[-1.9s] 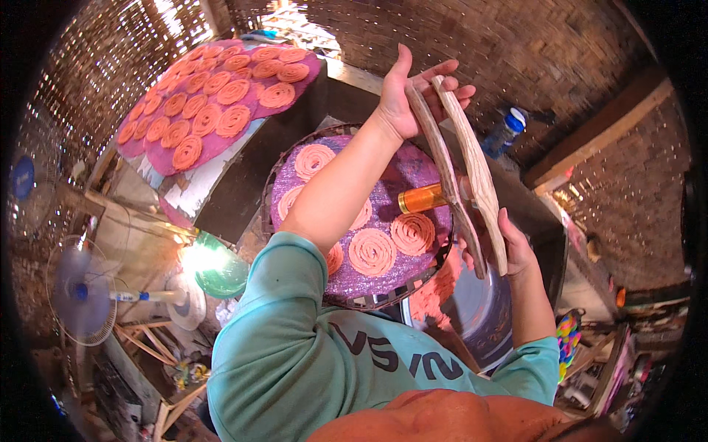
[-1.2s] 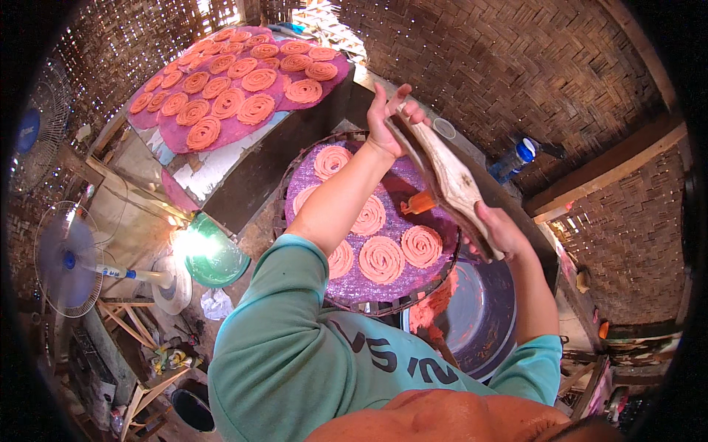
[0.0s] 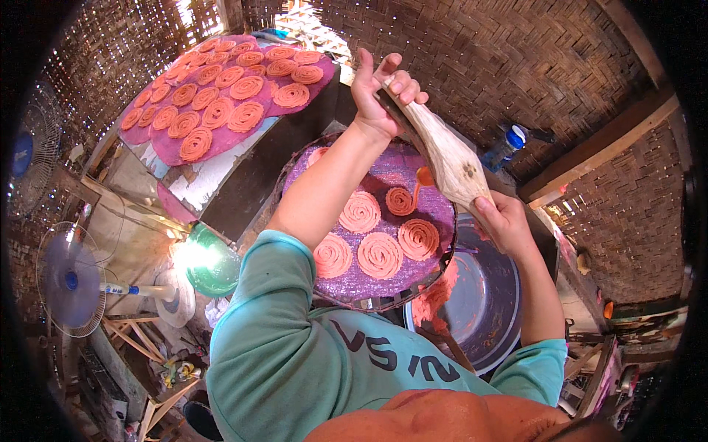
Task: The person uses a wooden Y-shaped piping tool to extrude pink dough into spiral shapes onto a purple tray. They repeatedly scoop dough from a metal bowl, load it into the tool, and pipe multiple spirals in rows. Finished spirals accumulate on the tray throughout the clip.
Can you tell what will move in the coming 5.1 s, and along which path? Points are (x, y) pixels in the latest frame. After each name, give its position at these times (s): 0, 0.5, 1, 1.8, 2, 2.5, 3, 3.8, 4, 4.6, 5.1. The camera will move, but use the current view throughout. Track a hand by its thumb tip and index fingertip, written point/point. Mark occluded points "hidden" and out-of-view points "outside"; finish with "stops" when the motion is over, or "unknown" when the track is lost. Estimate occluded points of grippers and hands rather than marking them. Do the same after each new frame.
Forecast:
wooden press handle with white plunger: (454, 161) (426, 150) (411, 154) (502, 209) (513, 222) (509, 206) (527, 415) (456, 295) (267, 193) (212, 211) (228, 222)
wooden press handle with orange barrel: (429, 168) (403, 155) (390, 161) (481, 208) (493, 220) (482, 203) (460, 335) (245, 240) (141, 219) (139, 195) (157, 195)
wooden dough spatula: (454, 348) (454, 348) (454, 348) (454, 348) (454, 348) (454, 348) (454, 348) (454, 348) (438, 328) (453, 329) (428, 324)
left hand: (356, 48)/(396, 60) (376, 68)/(408, 87) (379, 146)/(376, 168) (397, 207)/(386, 210) (396, 219)/(387, 210) (478, 209)/(476, 189) (423, 319)/(427, 306) (265, 225)/(307, 197) (144, 203)/(162, 178) (128, 207)/(152, 167) (143, 216)/(188, 134)
right hand: (475, 196)/(472, 213) (444, 187)/(439, 198) (429, 194)/(424, 201) (503, 250)/(484, 253) (510, 264)/(491, 265) (497, 258)/(487, 250) (480, 389)/(536, 393) (472, 347)/(520, 305) (440, 324)/(453, 318) (462, 340)/(461, 336) (433, 334)/(432, 329)

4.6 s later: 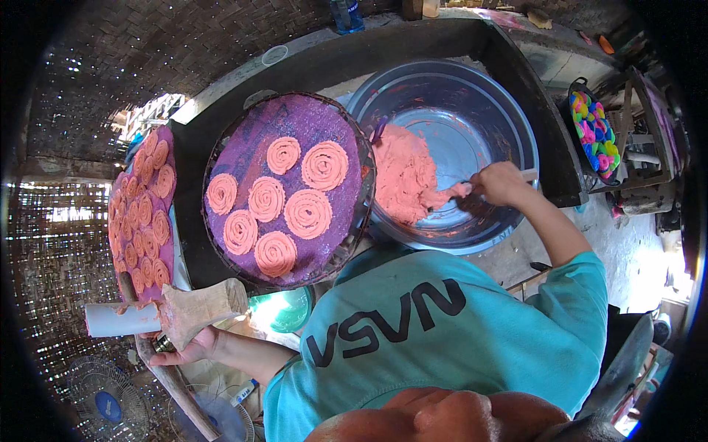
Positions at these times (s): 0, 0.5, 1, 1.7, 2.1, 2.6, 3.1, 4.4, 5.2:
wooden press handle with white plunger: (188, 312) (196, 310) (220, 311) (387, 207) (397, 199) (396, 187) (409, 193) (423, 117) (328, 214)
wooden press handle with orange barrel: (149, 351) (150, 345) (152, 356) (343, 201) (352, 179) (351, 166) (370, 167) (365, 94) (214, 200)
wooden dough spatula: (465, 190) (441, 204) (442, 206) (435, 162) (480, 186) (473, 116) (481, 160) (443, 121) (484, 115)
left hand: (152, 363)/(140, 333) (156, 361)/(129, 302) (147, 355)/(131, 308) (360, 203)/(344, 161) (371, 195)/(350, 148) (359, 165)/(342, 131) (378, 175)/(357, 139) (378, 103)/(359, 77) (250, 192)/(242, 169)
right hand: (482, 193)/(479, 188) (454, 208)/(451, 204) (458, 209)/(451, 204) (482, 172)/(452, 155) (420, 202)/(394, 198) (536, 130)/(565, 107) (424, 194)/(404, 192) (469, 143)/(482, 133) (513, 137)/(526, 136)

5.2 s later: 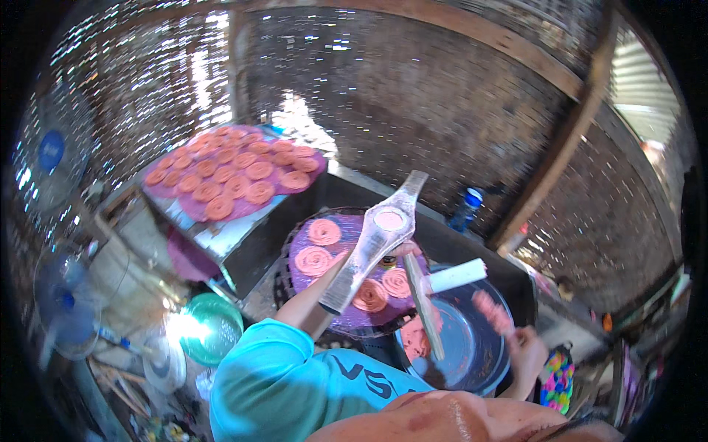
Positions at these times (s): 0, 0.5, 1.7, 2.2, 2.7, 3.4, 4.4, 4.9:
wooden press handle with white plunger: (425, 293) (416, 298) (399, 268) (228, 295) (242, 289) (421, 234) (423, 231) (410, 241)
wooden press handle with orange barrel: (382, 232) (349, 226) (359, 266) (241, 304) (265, 290) (376, 281) (390, 254) (378, 261)
wooden dough spatula: (500, 320) hidden hidden (441, 355) stops
left hand: (410, 249)/(408, 238) (370, 258)/(377, 251) (376, 308)/(378, 274) (241, 274)/(254, 277) (276, 274)/(278, 266) (346, 218)/(399, 139) (369, 191)/(380, 162) (341, 174)/(367, 174)
right hand: (511, 335)/(517, 340) (439, 316)/(408, 312) (378, 330)/(405, 277) (415, 325)/(421, 312) (319, 340)/(335, 335) (462, 307)/(390, 319) (456, 265)/(413, 272) (440, 284)/(405, 279)

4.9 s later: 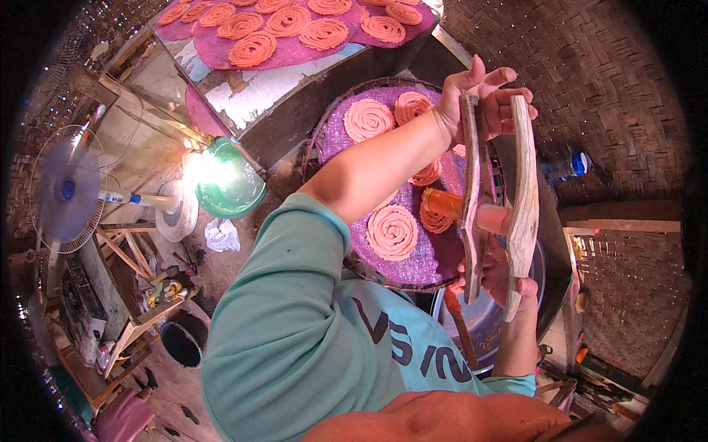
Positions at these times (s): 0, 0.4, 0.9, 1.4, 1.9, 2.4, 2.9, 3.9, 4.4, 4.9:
wooden press handle with white plunger: (523, 210) (534, 251) (545, 257) (506, 218) (537, 226) (550, 251) (578, 294) (552, 296) (564, 258) (531, 229)
wooden press handle with orange barrel: (469, 208) (484, 241) (512, 231) (478, 187) (511, 195) (527, 221) (560, 260) (483, 291) (517, 252) (490, 230)
left hand: (466, 51)/(508, 74) (504, 91)/(534, 119) (517, 61)/(575, 109) (462, 164)/(449, 159) (440, 175)/(423, 174) (420, 203)/(414, 189) (376, 289)/(400, 282) (571, 168)/(618, 181) (572, 138)/(589, 154) (486, 82)/(521, 115)
right hand: (522, 285)/(482, 232) (524, 332)/(497, 278) (502, 336)/(508, 276) (487, 296)/(488, 242) (505, 291)/(501, 242) (515, 314)/(512, 258) (533, 342)/(542, 278) (484, 376)/(455, 307) (557, 316)/(503, 275) (529, 294)/(499, 260)

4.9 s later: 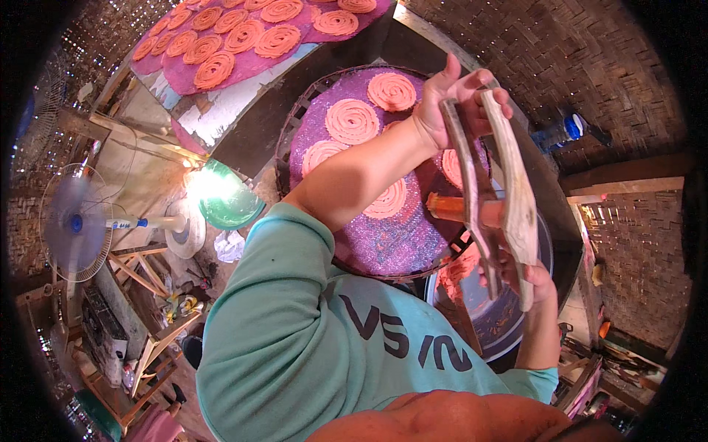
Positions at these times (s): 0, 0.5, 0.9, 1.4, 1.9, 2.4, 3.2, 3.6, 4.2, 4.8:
wooden press handle with white plunger: (517, 201) (537, 202) (542, 201) (531, 218) (497, 168) (494, 169) (559, 217) (557, 224) (492, 249) (464, 249)
wooden press handle with orange barrel: (470, 208) (489, 195) (495, 192) (490, 202) (452, 157) (450, 158) (528, 198) (526, 206) (449, 248) (421, 247)
left hand: (437, 50)/(484, 77) (422, 11)/(488, 42) outside/(486, 20) (421, 20)/(473, 50) (429, 38)/(464, 62) (411, 132)/(415, 132) (406, 241)/(411, 192) (423, 248)/(432, 205) (404, 60)/(482, 82) (328, 60)/(412, 53)
right hand: (527, 273)/(492, 240) (535, 291)/(512, 244) (532, 294)/(518, 249) (524, 304)/(519, 262) (489, 257)/(481, 214) (482, 247)/(470, 210) (530, 284)/(517, 247) (531, 294)/(514, 251) (514, 280)/(467, 279) (489, 298)/(467, 293)

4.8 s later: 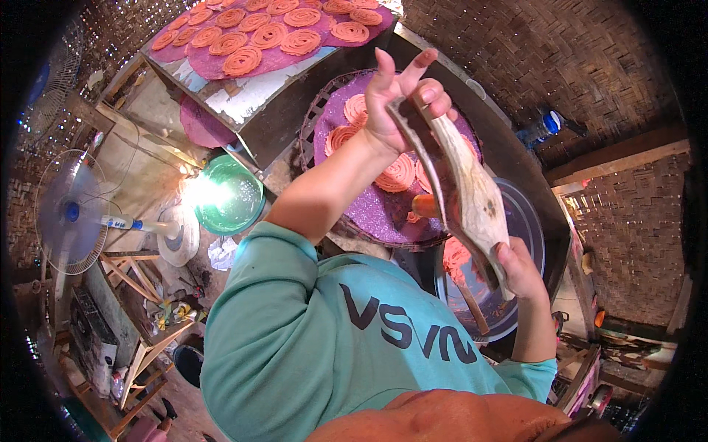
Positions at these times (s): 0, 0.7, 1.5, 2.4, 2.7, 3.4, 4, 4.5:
wooden press handle with white plunger: (476, 199) (501, 203) (518, 214) (509, 238) (481, 214) (500, 206) (514, 215) (514, 186)
wooden press handle with orange barrel: (440, 201) (468, 196) (483, 210) (486, 225) (459, 207) (478, 194) (491, 203) (493, 174)
left hand: (368, 52)/(432, 51) (375, 13)/(452, 19) outside/(510, 24) (476, 47)/(527, 92) (473, 96)/(497, 130) (440, 171)/(417, 186) (410, 213)/(416, 192) (485, 179)/(485, 165)
right hand: (500, 248)/(476, 257) (522, 271)/(503, 261) (521, 286)/(498, 269) (496, 288)/(490, 268) (488, 267)/(476, 259) (497, 253)/(484, 245) (512, 257)/(493, 249) (508, 221)/(515, 204)

